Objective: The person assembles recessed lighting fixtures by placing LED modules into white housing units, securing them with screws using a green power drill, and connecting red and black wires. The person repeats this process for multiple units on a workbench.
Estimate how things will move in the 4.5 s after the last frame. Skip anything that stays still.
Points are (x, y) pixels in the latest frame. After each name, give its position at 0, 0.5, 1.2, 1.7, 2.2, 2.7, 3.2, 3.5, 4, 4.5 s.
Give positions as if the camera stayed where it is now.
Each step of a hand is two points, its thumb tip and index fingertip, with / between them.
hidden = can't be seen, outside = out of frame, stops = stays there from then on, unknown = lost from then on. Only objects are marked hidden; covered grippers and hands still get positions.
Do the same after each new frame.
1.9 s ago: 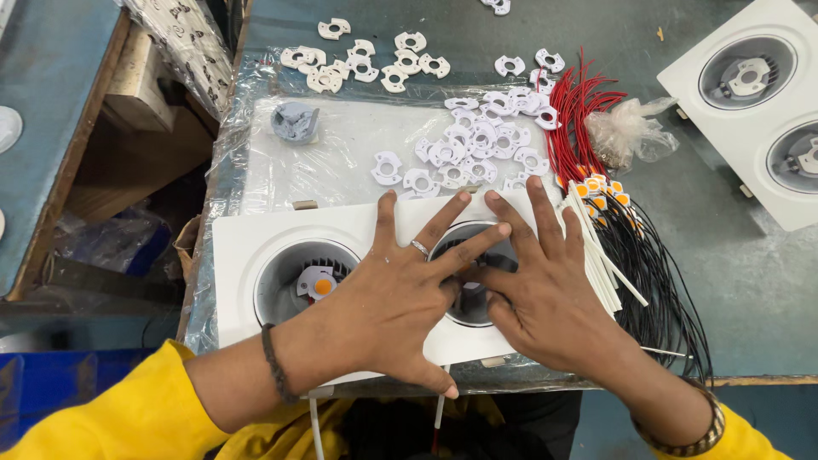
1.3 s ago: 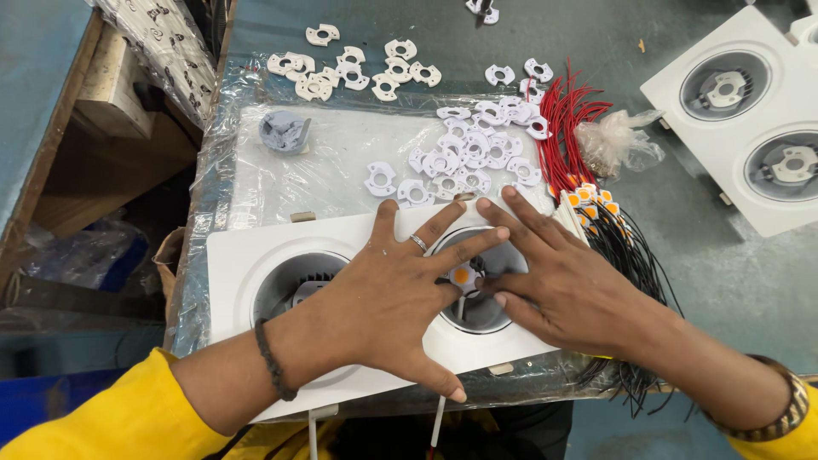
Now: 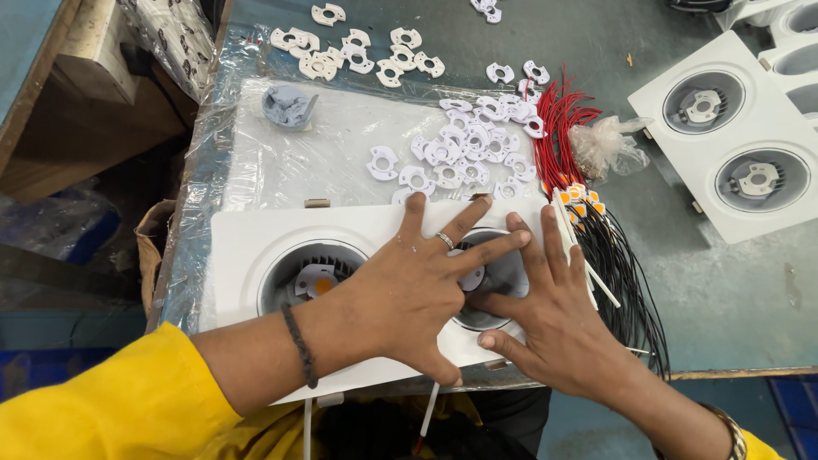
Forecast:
white twin-socket light housing: (386, 294) (386, 294) (386, 294) (386, 294) (377, 357) (388, 297) (389, 272) (400, 281) stops
left hand: (441, 377)/(434, 304) (455, 372)/(447, 300) (462, 374)/(440, 301) (463, 304)/(464, 203) (378, 379)/(344, 329) (384, 271)/(364, 207) (386, 267)/(400, 241) (395, 298)/(404, 276) (391, 305)/(397, 295) (387, 303)/(393, 295)
right hand: (478, 340)/(476, 300) (482, 339)/(481, 295) (478, 323)/(493, 273) (548, 288)/(545, 259) (539, 250)/(537, 240) (524, 242)/(526, 231) (543, 246)/(538, 237) (429, 280)/(424, 267) (440, 287)/(438, 280) (433, 284)/(431, 279)

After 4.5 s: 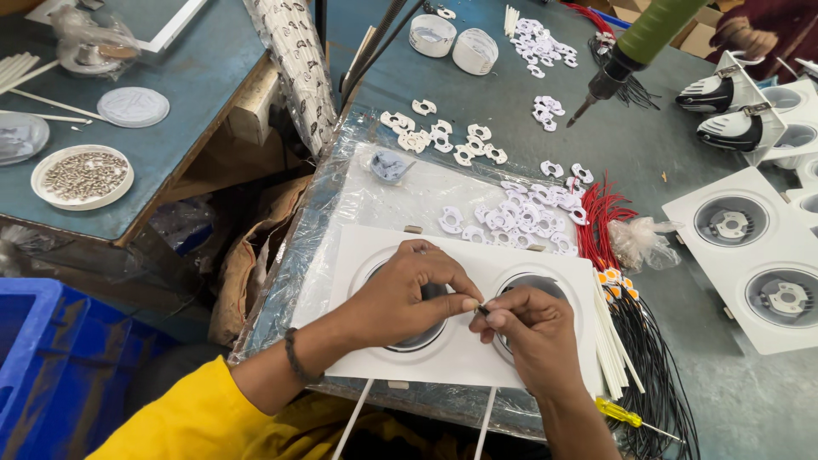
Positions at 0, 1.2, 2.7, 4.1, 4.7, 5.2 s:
white twin-socket light housing: (463, 308) (481, 295) (482, 288) (479, 288) (474, 292) (476, 294)
green electric screwdriver: (649, 33) (649, 33) (560, 201) (534, 245) (543, 218) (530, 230)
left hand: (473, 311)/(475, 308) (400, 290)/(389, 290) (404, 279)/(396, 274) (405, 275)/(403, 273) (386, 386)/(363, 326) (386, 380)/(368, 319)
right hand: (492, 315)/(490, 310) (495, 324)/(488, 303) (687, 207)/(537, 194) (622, 295)/(486, 243) (667, 247)/(518, 214) (649, 267)/(497, 218)

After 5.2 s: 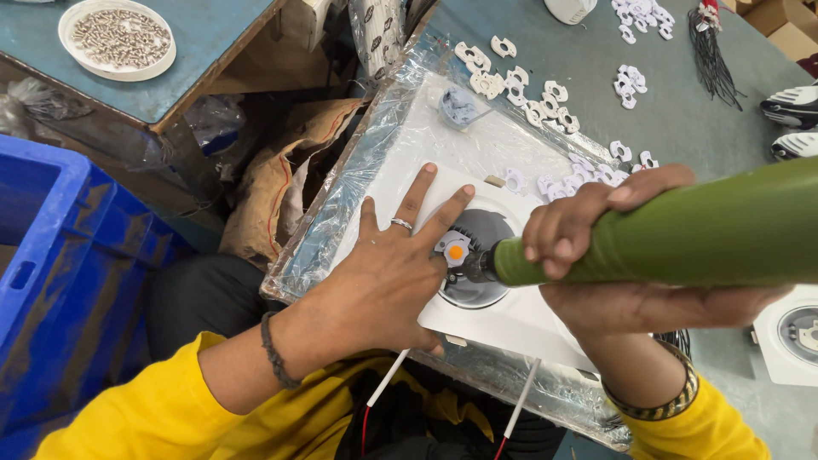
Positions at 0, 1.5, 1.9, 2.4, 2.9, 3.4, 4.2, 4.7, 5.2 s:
white twin-socket light housing: (527, 281) (530, 280) (526, 280) (528, 285) (545, 295) (545, 293) (552, 288) (537, 292) (570, 298)
green electric screwdriver: (671, 236) (680, 241) (667, 266) (676, 195) hidden hidden hidden outside outside
left hand: (427, 351)/(418, 284) (431, 337)/(414, 293) (436, 348)/(419, 287) (428, 342)/(412, 299) (433, 325)/(421, 301) (507, 374)/(464, 279) (571, 338)/(549, 292) (575, 369)/(587, 308) (615, 343)/(621, 317)
right hand: (809, 311)/(624, 213) outside/(615, 232) (720, 323)/(586, 241) (769, 239)/(600, 209) (668, 301)/(720, 242) (619, 337)/(668, 285) (608, 338)/(646, 295) (631, 301)/(629, 298) (611, 301)/(619, 303)

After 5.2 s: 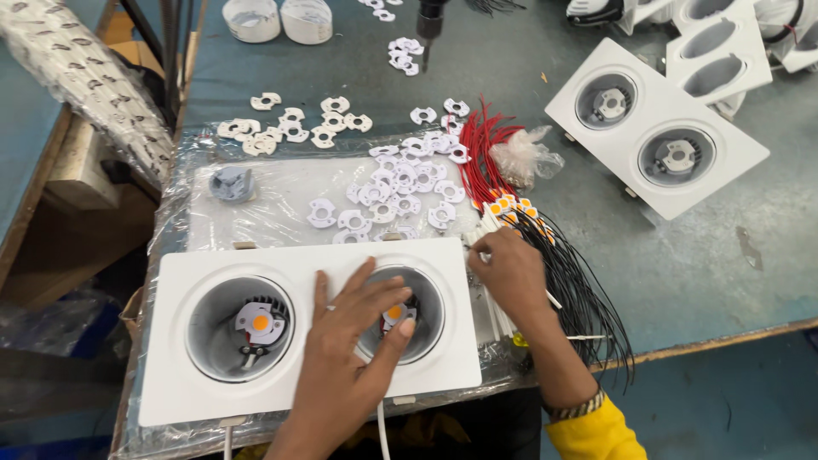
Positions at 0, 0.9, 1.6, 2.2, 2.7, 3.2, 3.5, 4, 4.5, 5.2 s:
green electric screwdriver: (432, 15) (432, 15) (432, 15) (460, 93) (484, 160) (504, 214) (521, 264) (495, 266) (471, 268) (456, 290)
left hand: (407, 327)/(406, 297) (397, 340)/(398, 325) (397, 348)/(395, 337) (399, 330)/(386, 328) (373, 317)/(367, 318) (393, 320)/(383, 323) (395, 321)/(391, 312) (408, 316)/(404, 307) (406, 317)/(407, 311) (406, 316)/(421, 300)
right hand: (470, 254)/(479, 251) (420, 332)/(412, 321) (501, 221)/(507, 199) unknown

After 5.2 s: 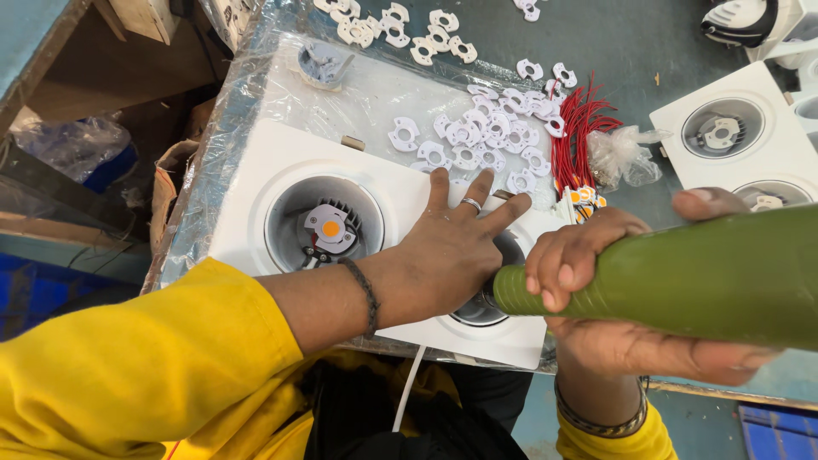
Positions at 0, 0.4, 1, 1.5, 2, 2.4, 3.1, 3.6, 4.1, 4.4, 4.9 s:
white twin-socket light housing: (401, 248) (403, 256) (401, 254) (402, 254) (407, 254) (410, 256) (410, 255) (409, 256) (411, 255) (420, 261) (380, 296)
green electric screwdriver: (671, 277) (697, 233) (681, 261) (679, 263) (694, 233) (698, 271) (691, 289) (680, 286) (683, 322) (715, 145) hidden
left hand: (477, 274)/(493, 263) (443, 368)/(432, 296) (419, 378)/(444, 282) (426, 381)/(448, 283) (437, 380)/(453, 289) (441, 376)/(465, 274) (435, 360)/(442, 299) (433, 361)/(441, 301) (431, 361)/(444, 299) (446, 368)/(459, 265) (278, 280)/(247, 232)
right hand: (789, 381)/(639, 227) outside/(692, 238) outside/(732, 206) outside/(711, 200) (745, 336)/(641, 160) (724, 371)/(625, 191) outside/(629, 269) (789, 396)/(686, 221) (766, 419)/(683, 245) (677, 288)/(658, 178) (481, 326)/(484, 293)

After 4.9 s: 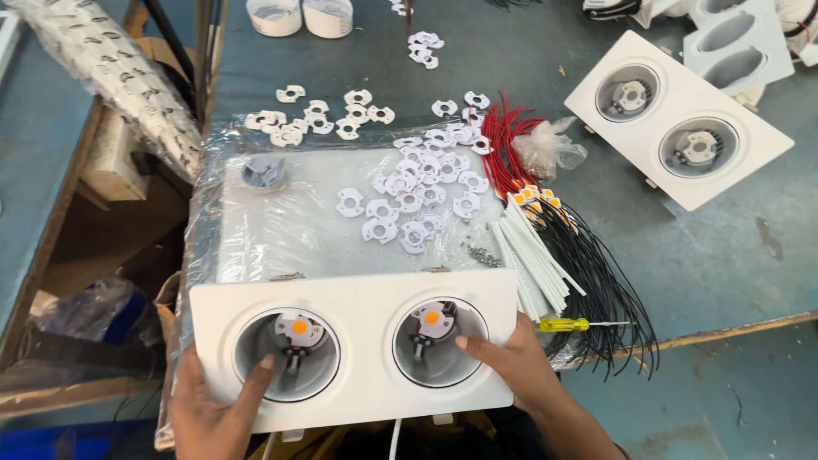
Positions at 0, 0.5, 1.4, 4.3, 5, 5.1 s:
white twin-socket light housing: (665, 120) (665, 120) (665, 120) (402, 312) stops
green electric screwdriver: hidden hidden (287, 44) hidden (585, 201) (585, 199)
left hand: (268, 363)/(232, 331) (267, 368)/(246, 343) (388, 318)/(357, 271) (461, 245)/(409, 258) stops

